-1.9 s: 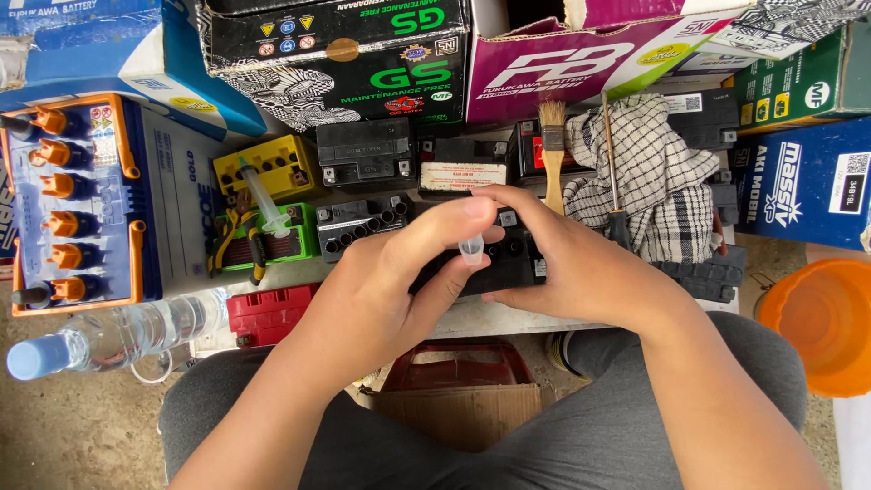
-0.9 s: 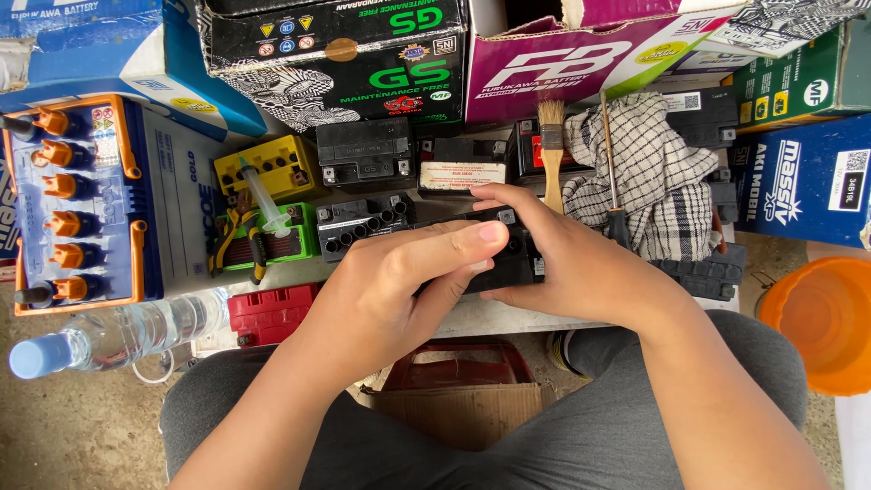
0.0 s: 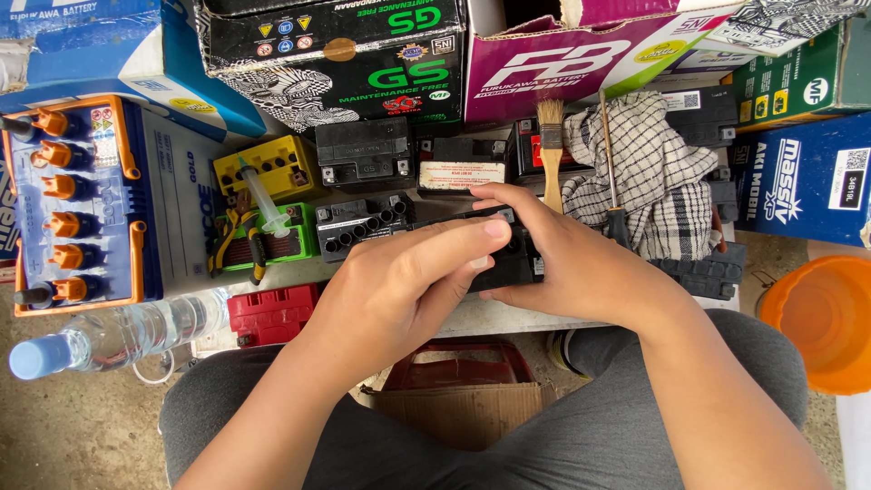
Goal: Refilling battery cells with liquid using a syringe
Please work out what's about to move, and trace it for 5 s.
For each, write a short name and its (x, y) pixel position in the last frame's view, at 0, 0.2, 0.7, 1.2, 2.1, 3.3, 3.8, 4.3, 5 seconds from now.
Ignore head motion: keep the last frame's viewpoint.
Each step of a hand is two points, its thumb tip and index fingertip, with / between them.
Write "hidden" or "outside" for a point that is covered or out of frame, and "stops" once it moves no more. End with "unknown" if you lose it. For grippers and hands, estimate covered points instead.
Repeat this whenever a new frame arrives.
clear plastic syringe without needle: (480, 255) (479, 237) hidden hidden (482, 249) (517, 226) (501, 237) (481, 245) (474, 251)
black battery with six open cells: (498, 261) (502, 266) (501, 262) (503, 266) (457, 256) (443, 255) (443, 257) (439, 258) (436, 258)
left hand: (477, 266)/(496, 228) (471, 267)/(513, 239) (479, 268)/(497, 238) (476, 267)/(501, 248) (455, 315)/(449, 174) (452, 312)/(446, 181) (453, 313)/(448, 184) (450, 314)/(441, 181) (450, 310)/(439, 181)
right hand: (489, 299)/(475, 193) (488, 296)/(474, 191) (491, 298)/(475, 192) (487, 298)/(475, 194) (486, 274)/(486, 185) (521, 246)/(560, 179) (503, 256)/(518, 203) (486, 260)/(486, 225) (482, 261)/(481, 237)

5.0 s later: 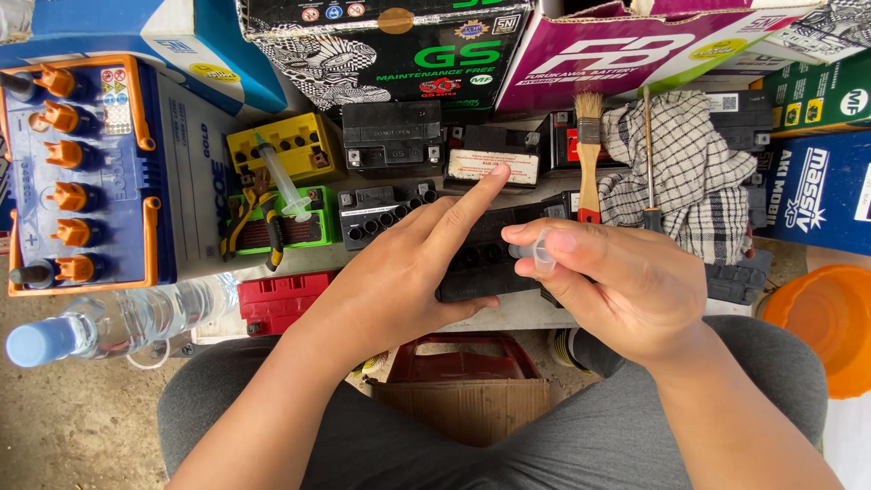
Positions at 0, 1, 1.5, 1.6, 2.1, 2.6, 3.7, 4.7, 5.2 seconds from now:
clear plastic syringe without needle: (536, 250) (519, 251) (557, 256) (575, 246) (633, 230) (656, 222) (507, 260) (513, 258) (517, 254)
black battery with six open cells: (485, 255) (483, 255) (484, 255) (487, 252) (503, 268) (509, 271) (476, 261) (485, 282) (485, 282)
left hand: (492, 309)/(499, 174) (492, 310)/(499, 173) (486, 312)/(493, 192) (489, 309)/(493, 208) (470, 315)/(502, 219) (466, 321)/(505, 223) (481, 309)/(488, 206) (496, 266)/(500, 242) (498, 269)/(502, 238)
right hand: (539, 261)/(553, 237) (528, 258)/(533, 237) (539, 261)/(547, 230) (562, 247)/(586, 216) (652, 232)/(681, 176) (672, 230)/(692, 192) (507, 269)/(497, 237) (510, 271)/(507, 244) (520, 261)/(519, 234)

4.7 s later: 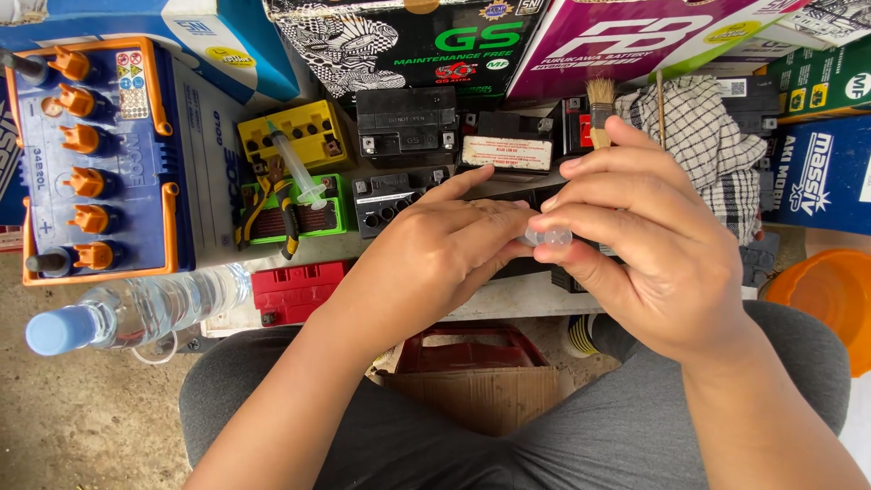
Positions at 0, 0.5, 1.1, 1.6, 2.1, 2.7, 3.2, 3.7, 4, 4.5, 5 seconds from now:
clear plastic syringe without needle: (544, 235) (549, 231) (594, 223) (586, 215) (565, 225) (543, 228) (545, 229) (519, 233) (525, 236) (543, 232) (555, 235)
black battery with six open cells: (514, 261) (514, 261) (505, 231) (507, 231) (505, 232) (504, 233) (498, 233) (494, 236) (519, 257) stops
left hand: (524, 246)/(530, 221) (527, 248)/(532, 217) (517, 287)/(518, 167) (521, 287)/(520, 170) (519, 286)/(521, 173) (518, 285)/(518, 174) (520, 287)/(518, 170) (516, 287)/(515, 172) (534, 268)/(538, 217) (533, 243)/(533, 219) (528, 243)/(530, 217)
right hand: (545, 247)/(541, 221) (557, 236)/(554, 210) (588, 233)/(603, 197) (582, 232)/(599, 179) (569, 232)/(595, 196) (554, 244)/(566, 211) (556, 232)/(567, 210) (535, 246)/(539, 223) (547, 238)/(539, 221) (560, 236)/(608, 179) (586, 232)/(667, 170)

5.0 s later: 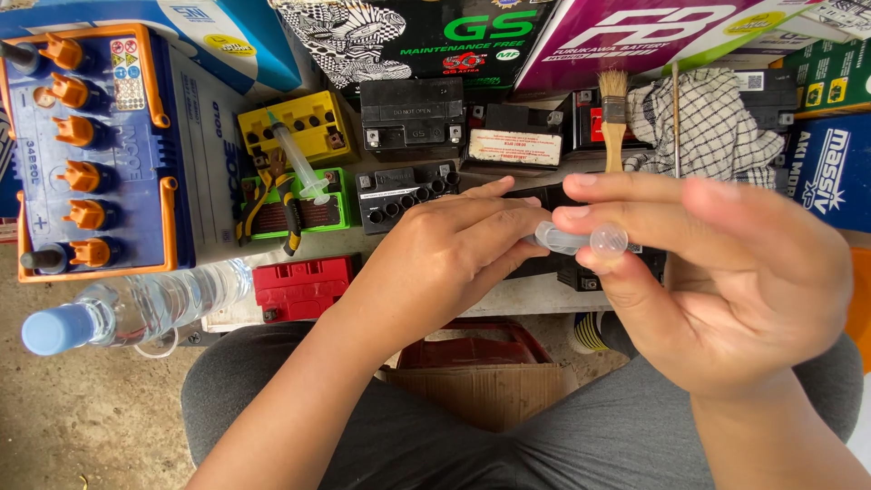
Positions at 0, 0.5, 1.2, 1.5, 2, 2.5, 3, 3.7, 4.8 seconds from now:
clear plastic syringe without needle: (569, 238) (566, 235) (630, 182) (616, 196) (600, 218) (577, 231) (586, 227) (533, 239) (530, 243)
black battery with six open cells: (528, 259) (528, 259) (516, 234) (515, 235) (514, 235) (514, 236) (514, 235) (503, 246) (512, 263)
left hand: (538, 245)/(542, 218) (538, 285)/(535, 186) (538, 283)/(536, 175) (537, 282)/(536, 175) (537, 282)/(538, 178) (538, 283)/(540, 178) (532, 296)/(536, 179) (525, 294)/(530, 168) (519, 248)/(509, 234)
right hand: (603, 237)/(697, 176) (557, 258)/(569, 171) (606, 203)/(784, 87) (598, 219)/(700, 126) (594, 232)/(659, 172) (584, 232)/(600, 216) (582, 224)/(605, 201) (540, 247)/(541, 225) (543, 242)/(556, 227)

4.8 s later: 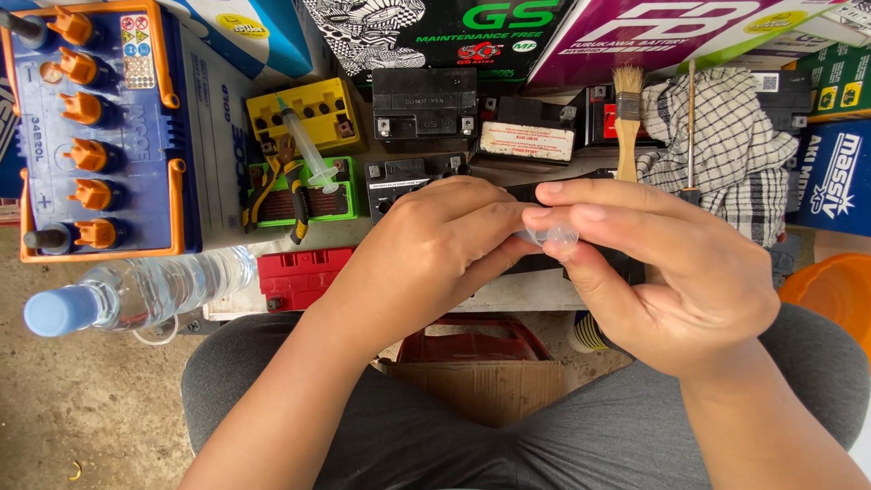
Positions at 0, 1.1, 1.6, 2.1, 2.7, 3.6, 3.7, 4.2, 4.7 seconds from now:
clear plastic syringe without needle: (547, 235) (548, 234) (571, 235) (560, 231) (666, 184) (611, 223) (606, 223) (593, 225) (627, 213)
black battery with six open cells: (528, 256) (528, 256) (528, 256) (528, 256) (531, 227) stops
left hand: (535, 241)/(524, 226) (534, 241)/(516, 230) (537, 243)/(540, 216) (520, 271)/(522, 155) (517, 290)/(531, 159) (518, 286)/(535, 169) (519, 288)/(534, 170) (518, 286)/(535, 172) (526, 292)/(539, 169)
right hand: (560, 234)/(577, 219) (563, 225)/(587, 206) (609, 214)/(599, 205) (549, 263)/(546, 180) (615, 218)/(700, 99) (605, 234)/(669, 202) (602, 232)/(654, 202) (604, 228)/(626, 204) (633, 217)/(671, 174)

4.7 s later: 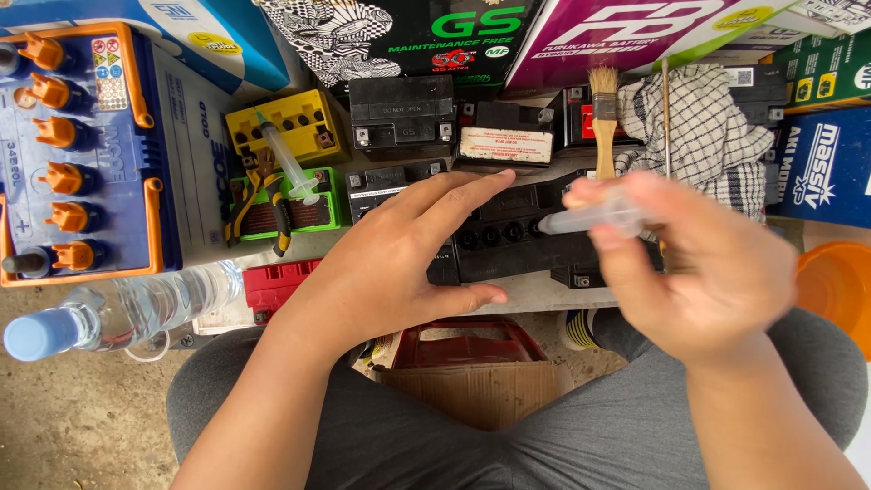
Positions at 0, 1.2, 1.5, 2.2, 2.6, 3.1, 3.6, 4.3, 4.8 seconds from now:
clear plastic syringe without needle: (595, 218) (684, 149) (673, 162) outside outside outside outside (848, 308) (836, 298)
black battery with six open cells: (506, 233) (508, 240) (502, 230) (467, 215) (467, 215) (467, 215) hidden hidden hidden
left hand: (503, 299)/(509, 177) (512, 287)/(514, 190) (511, 283)/(506, 180) (650, 423)/(677, 395) outside outside outside (786, 311)/(792, 312) (796, 315)/(796, 310)
right hand: (602, 221)/(633, 178) (690, 160)/(705, 152) (660, 174)/(659, 160) outside outside outside outside (838, 317)/(846, 307) (818, 312)/(823, 299)

